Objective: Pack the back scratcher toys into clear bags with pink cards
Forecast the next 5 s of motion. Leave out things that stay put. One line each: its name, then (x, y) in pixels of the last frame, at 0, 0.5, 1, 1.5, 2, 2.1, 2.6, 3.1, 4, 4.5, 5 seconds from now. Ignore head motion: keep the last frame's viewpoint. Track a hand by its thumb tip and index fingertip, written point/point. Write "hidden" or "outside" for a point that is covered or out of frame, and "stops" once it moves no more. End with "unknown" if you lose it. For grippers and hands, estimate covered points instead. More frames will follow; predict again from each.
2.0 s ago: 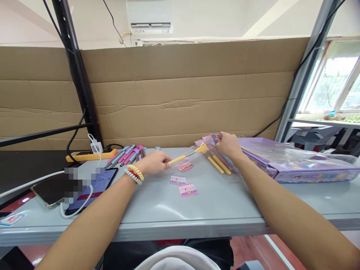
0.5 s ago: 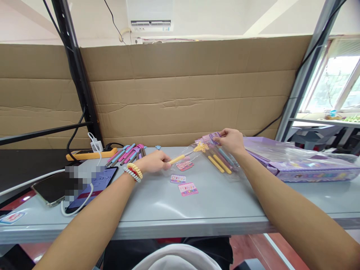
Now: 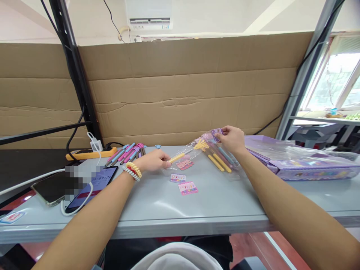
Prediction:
right hand: (214, 135)/(217, 135) (212, 137)/(212, 136) (214, 135)/(212, 134) (207, 135)/(209, 135) (208, 137)/(208, 137) (208, 138)/(209, 136) (208, 139)/(206, 136) (206, 142)/(206, 138) (207, 141)/(207, 141) (206, 133)/(208, 142) unknown

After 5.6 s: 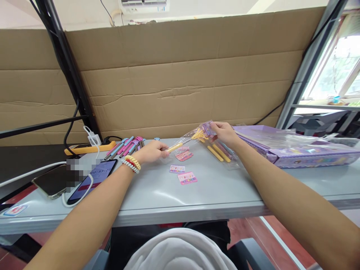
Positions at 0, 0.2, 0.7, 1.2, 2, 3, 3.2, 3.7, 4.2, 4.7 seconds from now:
yellow back scratcher: (184, 143) (184, 142) (184, 139) (184, 139) (182, 131) (171, 125) (172, 124) (170, 133) (172, 131) (193, 133)
clear bag with purple header: (190, 138) (190, 138) (190, 135) (189, 135) (189, 124) (170, 116) (171, 114) (166, 125) (170, 124) (188, 129)
left hand: (170, 155)/(165, 157) (170, 155)/(166, 157) (171, 152)/(168, 156) (169, 154)/(167, 157) (171, 149)/(169, 152) (180, 150)/(175, 148) (181, 151)/(179, 149) (183, 149)/(179, 153) (185, 155)/(181, 153) (182, 147)/(180, 150)
right hand: (206, 122)/(207, 132) (206, 123)/(207, 131) (208, 123)/(205, 125) (210, 117)/(204, 129) (200, 124)/(200, 126) (172, 160)/(179, 158) (171, 157)/(179, 157) (169, 161)/(182, 157) (173, 156)/(182, 159) (197, 141)/(205, 142)

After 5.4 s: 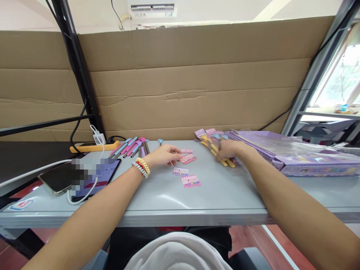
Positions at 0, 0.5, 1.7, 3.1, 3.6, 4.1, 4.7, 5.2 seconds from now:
yellow back scratcher: (214, 149) (197, 142) stops
clear bag with purple header: (211, 146) (194, 141) stops
left hand: (185, 157)/(183, 158) (186, 160)/(184, 161) (174, 158)/(174, 157) (179, 163)/(179, 161) (179, 162)/(179, 161) (179, 162)/(180, 161) (179, 162)/(180, 161) (180, 161)/(183, 155)
right hand: (218, 161)/(224, 158) (217, 150)/(222, 152) (196, 156)/(199, 156) (186, 158)/(192, 163) (187, 166)/(188, 157) (190, 166)/(197, 161) (191, 165)/(202, 162) (197, 159)/(200, 157)

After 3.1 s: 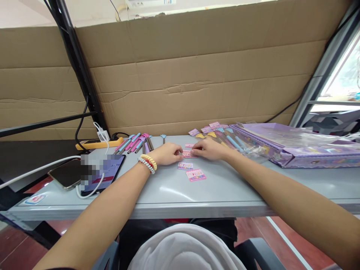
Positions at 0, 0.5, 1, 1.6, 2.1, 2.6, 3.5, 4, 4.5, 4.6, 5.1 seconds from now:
pink printed card: hidden hidden hidden (201, 155) (198, 149) (195, 150) (191, 148) (192, 151) stops
left hand: (183, 157)/(183, 155) (183, 157)/(183, 155) (183, 157)/(183, 155) (183, 156)/(184, 156) (184, 155)/(187, 150) (189, 154)/(185, 156) (186, 150)/(179, 157) (188, 153)/(178, 159) (187, 155)/(179, 159) stops
right hand: (191, 152)/(196, 157) (191, 160)/(192, 152) (194, 160)/(202, 155) (195, 159)/(206, 156) (201, 153)/(204, 150) (192, 152)/(197, 153) (192, 150)/(193, 149) (192, 152)/(195, 153) stops

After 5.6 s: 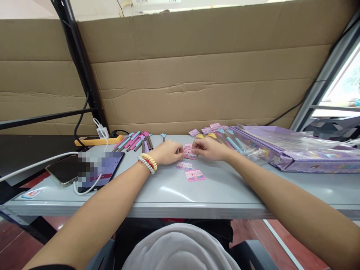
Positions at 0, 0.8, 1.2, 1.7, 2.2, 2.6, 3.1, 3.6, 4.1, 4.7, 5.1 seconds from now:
purple back scratcher: (146, 145) (146, 145) (146, 145) (146, 140) (145, 136) (155, 124) (174, 141) (176, 142) (175, 134) (168, 127) (165, 126)
left hand: (185, 154)/(181, 157) (184, 151)/(181, 153) (176, 148)/(174, 146) (148, 146)/(146, 144) (147, 142)/(144, 142) (154, 129)/(156, 126) (171, 144)/(176, 142) (172, 145)/(178, 141) (171, 138)/(173, 140) (169, 134)/(170, 132) (169, 132)/(170, 132)
right hand: (192, 151)/(195, 153) (191, 151)/(191, 153) (196, 148)/(193, 150) (198, 148)/(195, 146) (198, 149)/(195, 148) (199, 153)/(198, 153) (195, 147)/(193, 140) (196, 145)/(200, 147) (194, 147)/(193, 140) (185, 158)/(186, 157) (176, 164)/(188, 164)

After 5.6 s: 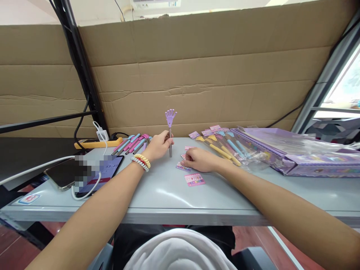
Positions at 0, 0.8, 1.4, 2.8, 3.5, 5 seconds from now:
purple back scratcher: (170, 131) (178, 133) (179, 144) (179, 148) (179, 150) (180, 152)
left hand: (172, 139)/(173, 139) (172, 137)/(176, 136) (175, 146)/(178, 148) (180, 151)/(178, 154) (181, 152)/(175, 157) (183, 153)/(174, 159)
right hand: (181, 163)/(191, 164) (188, 144)/(192, 130) (191, 143)/(196, 147) (189, 149)/(191, 147) (188, 150)/(191, 150) (189, 153)/(192, 157)

